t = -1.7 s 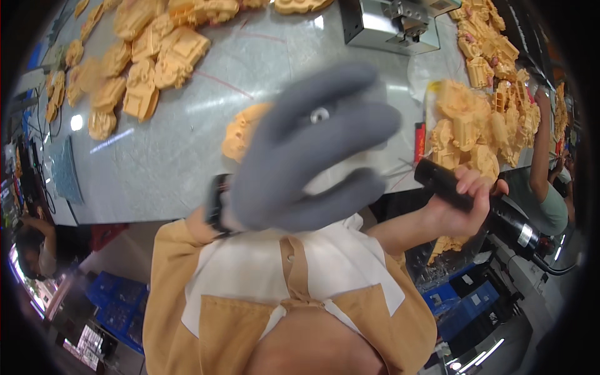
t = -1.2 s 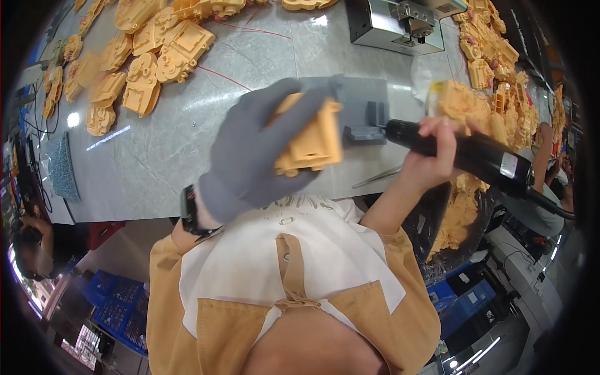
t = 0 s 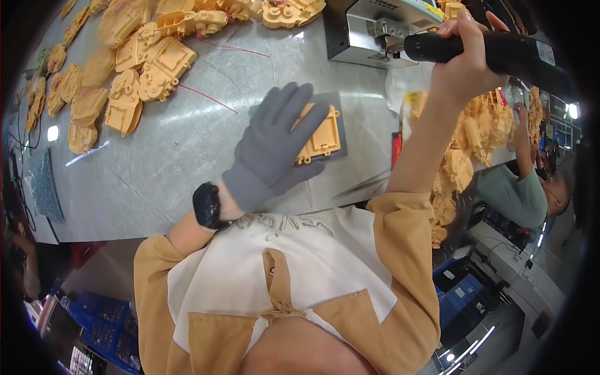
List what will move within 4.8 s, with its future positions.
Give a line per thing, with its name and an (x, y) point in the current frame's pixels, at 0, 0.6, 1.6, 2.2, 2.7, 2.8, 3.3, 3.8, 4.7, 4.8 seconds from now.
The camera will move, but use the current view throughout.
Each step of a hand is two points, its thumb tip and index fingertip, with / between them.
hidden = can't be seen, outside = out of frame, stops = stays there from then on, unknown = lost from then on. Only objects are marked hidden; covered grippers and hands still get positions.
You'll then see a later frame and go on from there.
black electric screwdriver: (487, 53) (438, 192) (415, 180) (414, 171) (402, 180) (406, 178) (495, 57) (407, 209) (345, 197) (344, 188)
left hand: (312, 160)/(324, 104) (305, 157)/(310, 101) (302, 158)/(307, 105) (301, 153)/(306, 102) (301, 153)/(305, 104) (302, 155)/(304, 104) stops
right hand: (466, 14)/(486, 12) (422, 173)/(481, 130) (370, 153)/(425, 133) (387, 157)/(437, 107) (370, 168)/(424, 133) (368, 165)/(423, 131) (467, 26)/(496, 21) (394, 204)/(471, 157) (311, 180)/(355, 151) (312, 175)/(350, 141)

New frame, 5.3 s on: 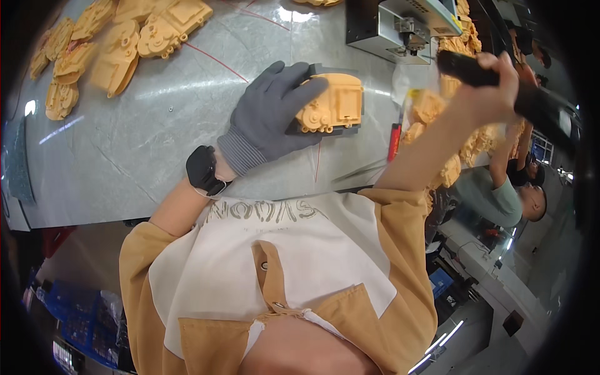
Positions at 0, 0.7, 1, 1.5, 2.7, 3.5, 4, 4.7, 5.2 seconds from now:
black electric screwdriver: (511, 92) (452, 143) (444, 123) (444, 126) (448, 109) (426, 69) (446, 90) (464, 180) (462, 162)
orange plastic gearbox housing: (329, 103) (326, 102) (326, 100) (325, 100) (325, 102) (321, 102) (331, 102) (277, 57) (179, 133)
left hand: (312, 135)/(325, 81) (316, 136)/(319, 74) (311, 127)/(319, 90) (307, 129)/(313, 107) (316, 134)/(307, 73) (319, 133)/(306, 68) (319, 110)/(307, 62) (231, 48)/(266, 70) (175, 166)/(132, 129)
right hand: (499, 61)/(520, 64) (444, 123)/(486, 84) (445, 112)/(479, 64) (455, 118)/(488, 68) (427, 70)/(467, 43) (381, 37)/(435, 25) (424, 63)/(468, 48) (476, 165)/(479, 160) (470, 143)/(458, 150)

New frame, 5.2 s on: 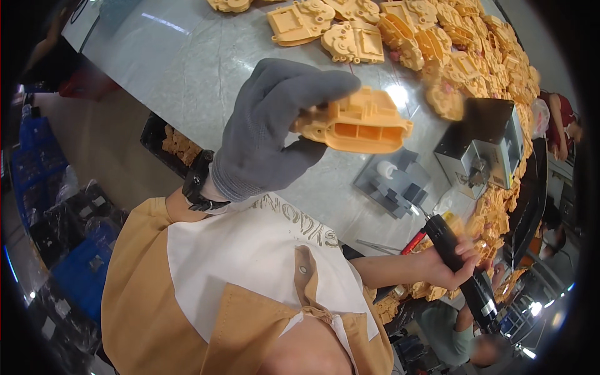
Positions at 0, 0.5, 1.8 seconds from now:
black electric screwdriver: (463, 272) (463, 251) (445, 291)
orange plastic gearbox housing: (354, 122) (165, 142) hidden
orange plastic gearbox housing: (300, 22) (300, 22) (412, 192)
left hand: (309, 135)/(346, 90) (136, 151)/(142, 141) (392, 209)/(431, 180)
right hand: (476, 260)/(464, 263) (474, 243)/(470, 240) (451, 285)/(467, 280)

